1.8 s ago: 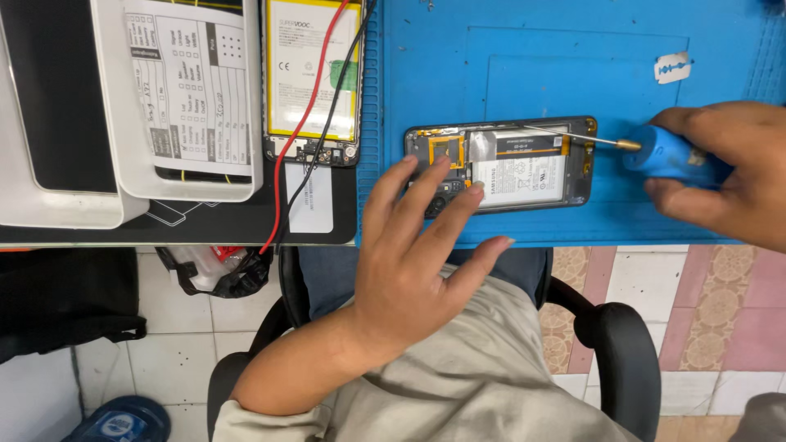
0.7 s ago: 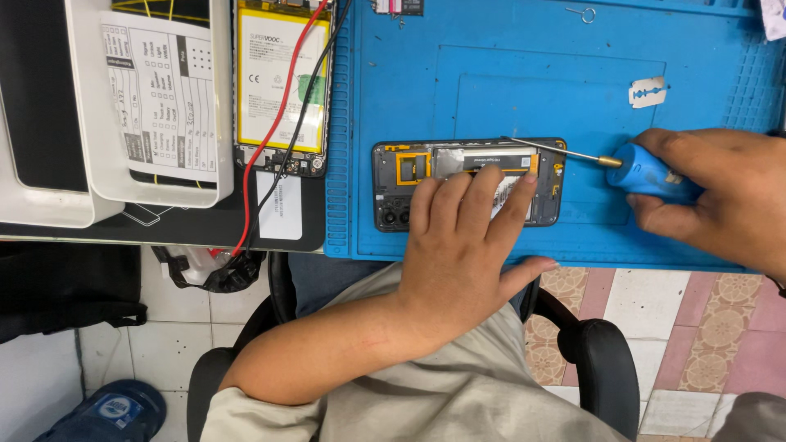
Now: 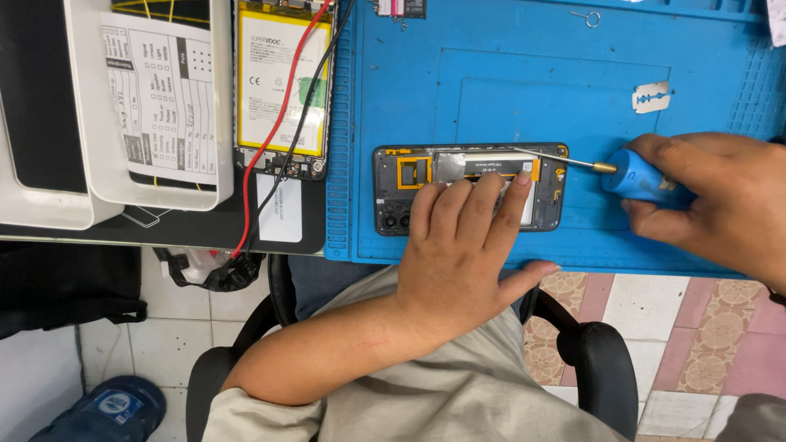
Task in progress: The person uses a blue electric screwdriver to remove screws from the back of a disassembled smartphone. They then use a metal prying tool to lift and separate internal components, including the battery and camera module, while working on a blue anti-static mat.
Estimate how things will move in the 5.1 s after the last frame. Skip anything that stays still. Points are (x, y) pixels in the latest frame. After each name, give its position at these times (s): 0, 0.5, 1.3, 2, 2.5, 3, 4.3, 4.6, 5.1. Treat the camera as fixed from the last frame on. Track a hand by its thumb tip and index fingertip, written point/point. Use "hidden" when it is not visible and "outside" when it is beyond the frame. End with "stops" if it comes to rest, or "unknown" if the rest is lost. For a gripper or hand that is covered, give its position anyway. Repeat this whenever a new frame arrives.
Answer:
blue electric rotary tool with metal shaft: (636, 177) (630, 173) (633, 177) (627, 177) (626, 176) (626, 175) (624, 175) (623, 175) (618, 172)
right hand: (631, 197)/(631, 146) (626, 194)/(624, 146) (630, 195)/(624, 148) (621, 196)/(618, 149) (623, 194)/(616, 147) (623, 193)/(617, 144) (617, 194)/(613, 144) (615, 192)/(612, 143) (610, 185)/(606, 139)

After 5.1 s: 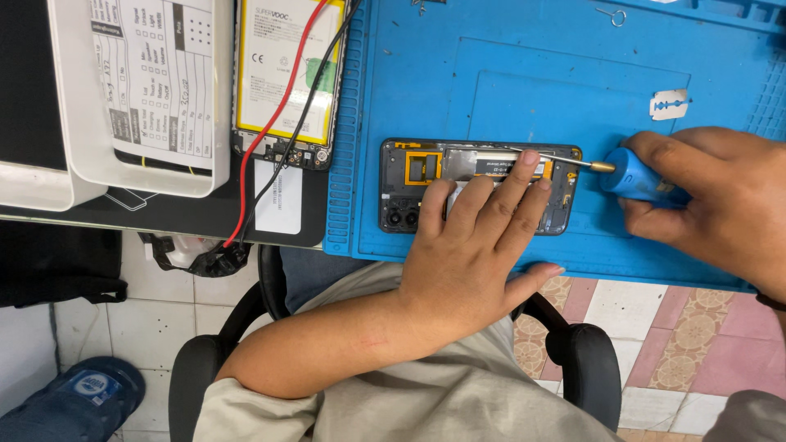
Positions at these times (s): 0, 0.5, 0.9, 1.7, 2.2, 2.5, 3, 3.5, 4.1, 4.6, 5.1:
blue electric rotary tool with metal shaft: (636, 176) (630, 168) (639, 177) (685, 205) (682, 208) (682, 204) (678, 170) (694, 162) (648, 167) (647, 170) (636, 172)
left hand: (554, 269)/(541, 186) (553, 270)/(539, 187) (554, 271)/(540, 185) (555, 275)/(545, 203) (555, 274)/(544, 203) (554, 273)/(542, 203) (552, 275)/(542, 204) (550, 274)/(540, 204) (549, 274)/(538, 205) (550, 279)/(543, 208) (552, 280)/(542, 210)
right hand: (626, 189)/(626, 141) (624, 180)/(623, 136) (629, 195)/(630, 144) (668, 221)/(682, 173) (667, 222)/(686, 171) (669, 218)/(687, 170) (672, 197)/(683, 134) (682, 174)/(690, 122) (638, 199)/(647, 136) (636, 198)/(645, 140) (630, 200)/(635, 142)

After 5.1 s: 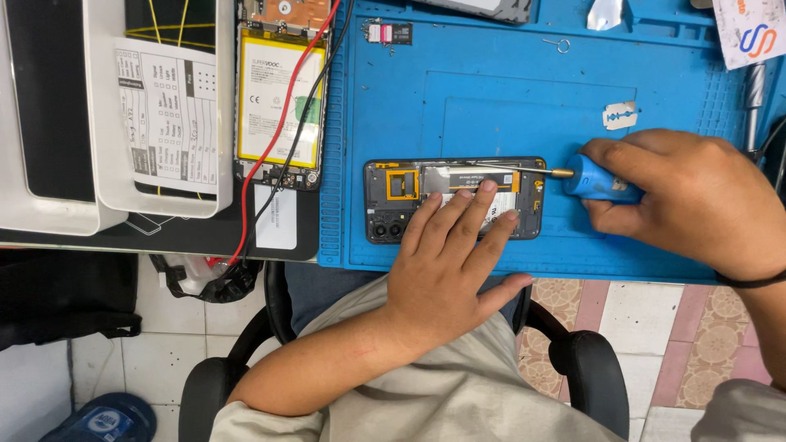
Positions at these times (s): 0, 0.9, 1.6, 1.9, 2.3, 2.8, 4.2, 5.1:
blue electric rotary tool with metal shaft: (594, 179) (595, 179) (591, 178) (588, 179) (581, 182) (581, 182) (584, 178) (561, 294)
left hand: (527, 280)/(509, 216) (523, 281)/(509, 215) (524, 279)/(508, 214) (524, 281)/(509, 213) (526, 281)/(509, 215) (526, 278)/(510, 216) (523, 278)/(512, 218) (431, 330)/(422, 318)
right hand: (593, 205)/(590, 153) (593, 206)/(589, 154) (591, 203)/(586, 153) (587, 204)/(582, 154) (582, 208)/(578, 154) (584, 210)/(577, 155) (578, 209)/(581, 151) (540, 321)/(547, 292)

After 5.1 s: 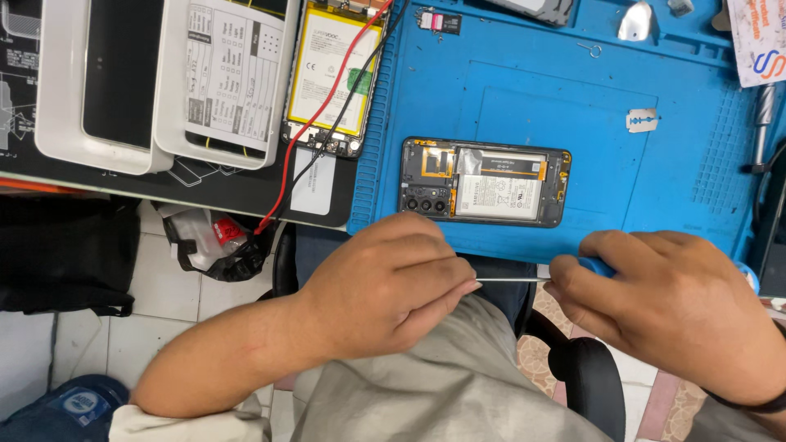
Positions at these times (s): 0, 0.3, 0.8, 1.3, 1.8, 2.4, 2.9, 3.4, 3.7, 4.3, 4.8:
blue electric rotary tool with metal shaft: (589, 270) (561, 280) (608, 233) (641, 201) (583, 174) (567, 185) (559, 176) (566, 177) (567, 183) (563, 185) (564, 189)
opened smartphone with white battery: (484, 183) (484, 183) (484, 183) (484, 183) (484, 183) (463, 195) (457, 198) (429, 205) stops
left hand: (472, 293)/(465, 281) (425, 306)/(422, 294) (185, 247)/(185, 257) (219, 245)/(208, 256) (377, 295)/(362, 267) (430, 237)/(344, 158) (430, 238)/(347, 155) (331, 356)/(317, 273) (373, 399)/(359, 310) (385, 412)/(358, 302) (403, 334)/(352, 239)
right hand: (560, 304)/(568, 277) (546, 305)/(549, 278) (563, 242)/(569, 209) (631, 231)/(614, 177) (574, 204)/(564, 137) (573, 213)/(564, 167) (560, 206)/(550, 155) (571, 208)/(553, 154) (568, 210)/(553, 156) (565, 213)/(551, 163) (561, 216)/(547, 163)

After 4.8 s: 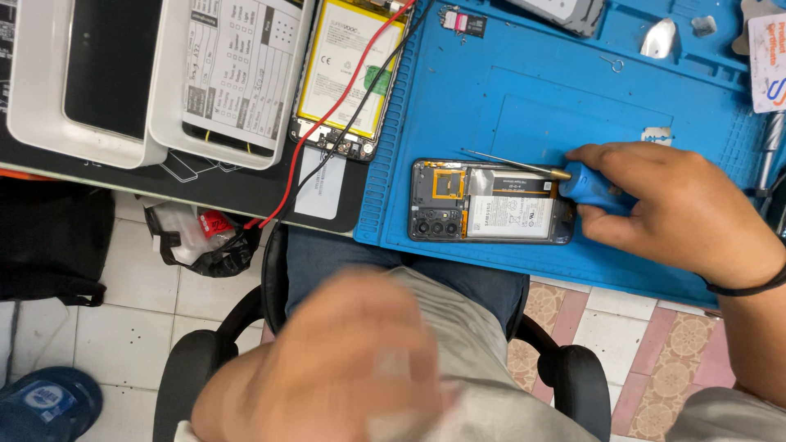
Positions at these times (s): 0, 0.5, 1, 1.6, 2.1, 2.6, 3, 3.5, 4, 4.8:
blue electric rotary tool with metal shaft: (589, 185) (579, 185) (578, 184) (566, 183) (557, 177) (566, 176) (563, 175) (574, 171) (639, 201) (604, 194)
opened smartphone with white battery: (493, 201) (482, 195) (480, 194) (478, 196) (479, 199) (482, 199) (487, 200) (486, 201) (504, 190) (504, 191)
left hand: (442, 331)/(396, 229) (453, 242)/(398, 153) (452, 239)/(399, 153) (453, 242)/(398, 153) (455, 247)/(369, 136) (445, 249)/(384, 124) (444, 250)/(384, 123) (441, 250)/(384, 124) (440, 224)/(387, 114) (448, 229)/(401, 123)
right hand: (583, 213)/(573, 158) (581, 211)/(572, 163) (580, 212)/(569, 165) (571, 211)/(558, 158) (562, 206)/(543, 153) (571, 203)/(553, 151) (566, 204)/(549, 144) (575, 205)/(561, 145) (630, 227)/(623, 170) (590, 218)/(597, 167)

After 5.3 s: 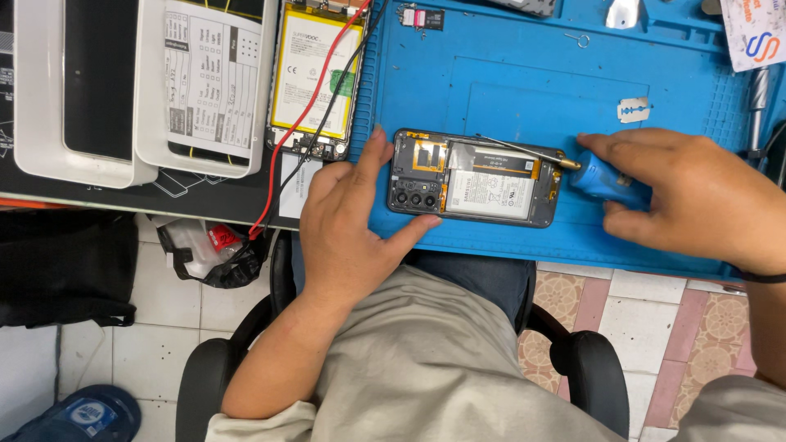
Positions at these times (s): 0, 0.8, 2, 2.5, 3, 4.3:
left hand: (433, 221)/(375, 125) (485, 220)/(395, 128) (485, 218)/(394, 130) (482, 222)/(416, 141) (527, 252)/(509, 157) (527, 246)/(499, 151)
right hand: (609, 208)/(591, 153) (604, 214)/(585, 161) (602, 213)/(577, 156) (602, 212)/(581, 157) (601, 214)/(578, 161) (598, 211)/(574, 149)

